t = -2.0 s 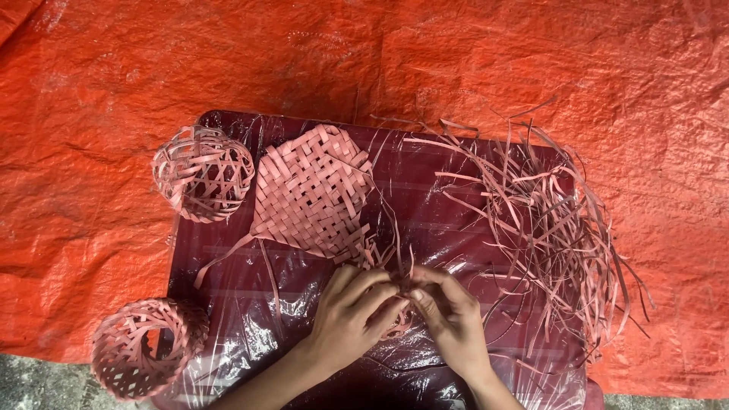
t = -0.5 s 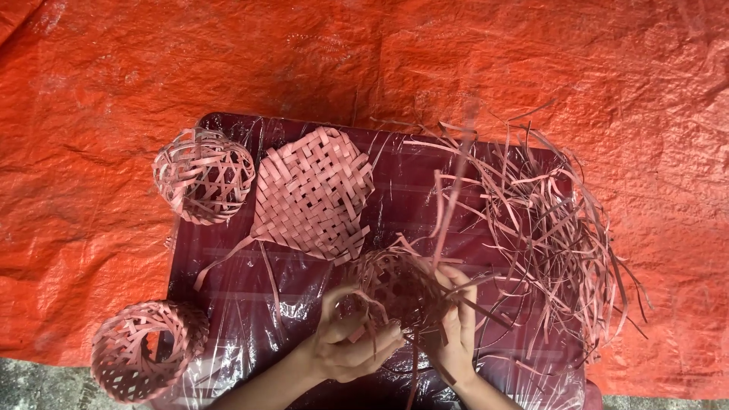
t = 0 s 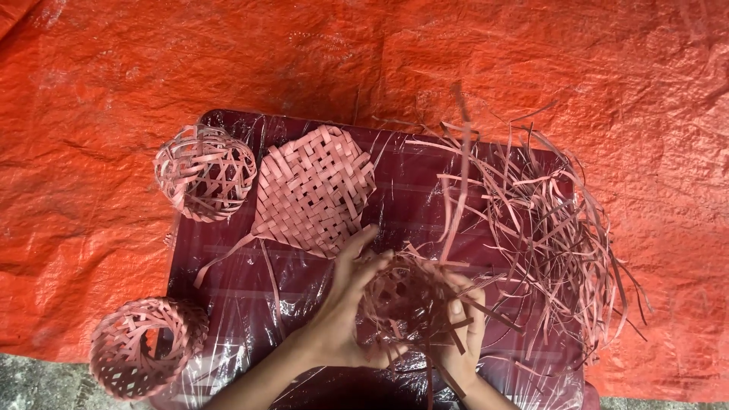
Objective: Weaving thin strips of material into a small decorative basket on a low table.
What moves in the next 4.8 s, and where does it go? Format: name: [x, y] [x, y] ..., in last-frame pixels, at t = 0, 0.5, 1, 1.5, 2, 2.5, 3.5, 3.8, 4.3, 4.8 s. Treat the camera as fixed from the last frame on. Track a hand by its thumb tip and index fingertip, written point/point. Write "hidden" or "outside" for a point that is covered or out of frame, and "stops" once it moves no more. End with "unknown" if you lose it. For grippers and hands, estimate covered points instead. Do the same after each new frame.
unfinished pink woven basket: [404, 300] [406, 297] [403, 302] [408, 302] [400, 275] [407, 277] [395, 284] [394, 284] [392, 289] [392, 291]
left hand: [398, 358]/[382, 262] [349, 292]/[394, 265] [372, 311]/[397, 264] [377, 305]/[401, 262] [360, 264]/[380, 241] [340, 266]/[335, 222] [408, 327]/[394, 251] [407, 324]/[397, 253] [404, 323]/[397, 259] [404, 326]/[392, 264]
right hand: [455, 305]/[447, 278] [457, 304]/[443, 279] [468, 318]/[436, 277] [463, 291]/[440, 266] [477, 288]/[444, 248] [418, 312]/[454, 260] [409, 291]/[425, 263] [406, 290]/[414, 264] [418, 283]/[416, 270] [416, 282]/[415, 272]

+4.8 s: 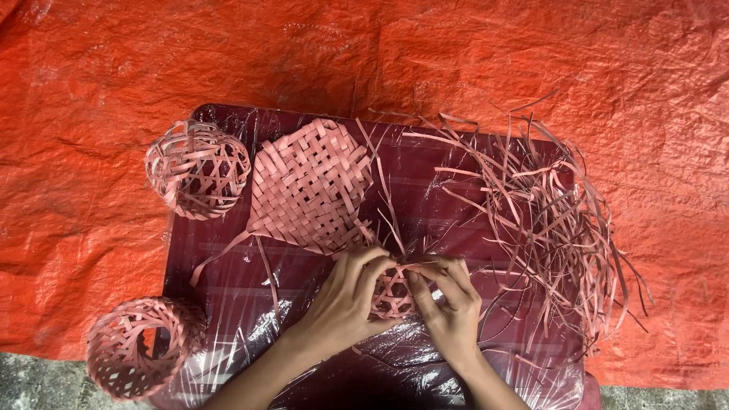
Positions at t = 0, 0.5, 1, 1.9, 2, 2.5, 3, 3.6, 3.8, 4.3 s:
left hand: [401, 322]/[388, 260] [401, 325]/[395, 260] [400, 326]/[394, 266] [402, 331]/[422, 286] [402, 331]/[421, 285] [404, 333]/[411, 273] [400, 330]/[406, 273] [396, 307]/[402, 296] [411, 346]/[414, 277] [407, 306]/[415, 297]
right hand: [413, 278]/[412, 268] [417, 276]/[415, 272] [417, 278]/[415, 265] [421, 285]/[415, 269] [423, 282]/[420, 271] [425, 269]/[419, 269] [419, 273]/[426, 258] [428, 289]/[436, 275] [420, 284]/[444, 271] [426, 291]/[418, 272]

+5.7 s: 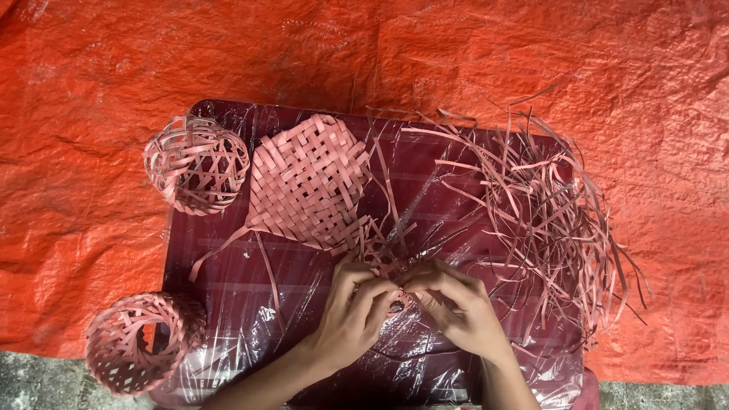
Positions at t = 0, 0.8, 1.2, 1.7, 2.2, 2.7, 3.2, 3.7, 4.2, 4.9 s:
unfinished pink woven basket: [385, 281] [386, 280] [389, 274] [389, 273] [387, 272] [385, 266] [385, 269] [385, 271] [385, 267] [384, 287]
left hand: [394, 294]/[389, 283] [396, 294]/[387, 269] [376, 273]/[365, 262] [381, 279]/[389, 262] [385, 277]/[384, 258] [400, 302]/[380, 251] [405, 311]/[392, 265] [403, 314]/[391, 265] [407, 313]/[391, 257] [397, 338]/[354, 237]
right hand: [418, 296]/[404, 291] [409, 295]/[447, 246] [428, 269]/[422, 261] [409, 274]/[411, 262] [404, 279]/[408, 261] [424, 271]/[415, 251] [419, 273]/[415, 264] [420, 279]/[414, 268] [419, 277]/[416, 267] [417, 327]/[415, 316]

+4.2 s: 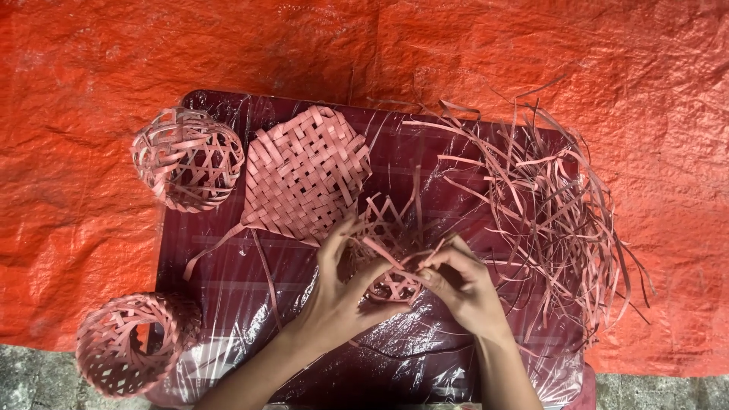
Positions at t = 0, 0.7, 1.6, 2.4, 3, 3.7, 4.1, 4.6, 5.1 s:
unfinished pink woven basket: [387, 266] [385, 288] [401, 295] [406, 281] [407, 284] [405, 279] [405, 277] [404, 275] [415, 289]
left hand: [410, 314]/[394, 258] [399, 341]/[355, 236] [420, 359]/[393, 283] [418, 332]/[394, 265] [397, 301]/[393, 277] [397, 307]/[391, 293] [403, 300]/[392, 295] [395, 323]/[382, 323] [395, 331]/[388, 320]
right hand: [422, 277]/[418, 267] [420, 330]/[417, 318] [441, 300]/[438, 285] [436, 297]/[442, 283] [431, 304]/[437, 299] [420, 308]/[427, 303] [423, 304]/[425, 302] [470, 311]/[468, 310] [471, 334]/[475, 257]

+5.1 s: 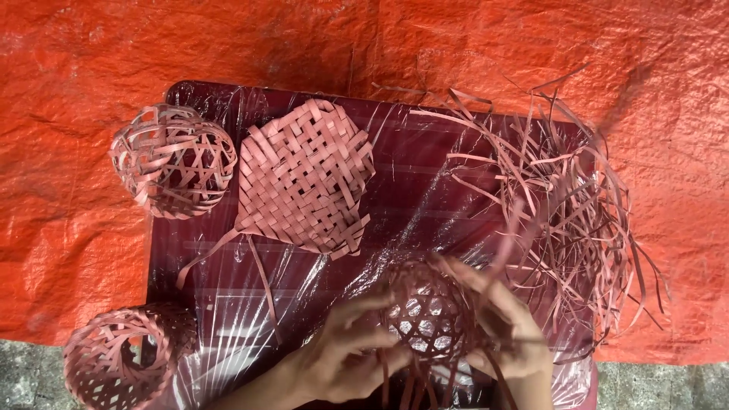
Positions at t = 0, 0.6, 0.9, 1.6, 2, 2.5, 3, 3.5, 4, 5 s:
unfinished pink woven basket: [424, 312] [404, 283] [402, 284] [407, 283] [409, 286] [409, 284] [409, 286] [419, 307] [412, 308] [405, 323]
left hand: [401, 354]/[395, 345] [384, 308]/[380, 291] [378, 306]/[375, 291] [415, 329]/[390, 277] [422, 331]/[395, 275] [420, 329]/[393, 271] [419, 328]/[393, 271] [410, 359]/[403, 324] [397, 323]/[392, 251] [394, 322]/[389, 271]
right hand: [486, 364]/[493, 283] [435, 311]/[439, 313] [435, 312]/[439, 312] [446, 281]/[453, 287] [452, 285]/[458, 289] [459, 283]/[462, 285] [461, 291]/[466, 295] [470, 338]/[447, 248] [435, 352]/[435, 256] [457, 341]/[438, 277]

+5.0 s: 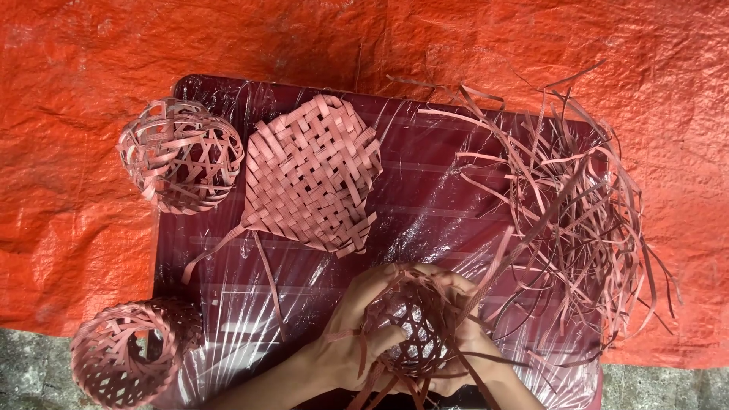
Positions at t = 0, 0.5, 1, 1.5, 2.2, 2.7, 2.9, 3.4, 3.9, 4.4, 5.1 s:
unfinished pink woven basket: [411, 326] [396, 306] [398, 306] [402, 308] [400, 306] [425, 308] [403, 308] [394, 330] [396, 303] [416, 317] [416, 319]
left hand: [400, 324]/[396, 273] [386, 325]/[380, 290] [409, 353]/[385, 296] [387, 308]/[381, 259] [389, 304]/[383, 256] outside/[378, 336] [389, 282]/[393, 279] [398, 396]/[381, 287] [399, 365]/[374, 247] [428, 387]/[380, 305] [435, 377]/[428, 312]
right hand: [464, 345]/[446, 279] [435, 336]/[437, 322] [423, 344]/[422, 340] [421, 347]/[419, 344] [424, 350]/[414, 343] [437, 338]/[433, 346] [423, 356]/[415, 355] [446, 356]/[430, 347] [442, 326]/[441, 312] [465, 317]/[459, 306] [452, 323]/[450, 313]

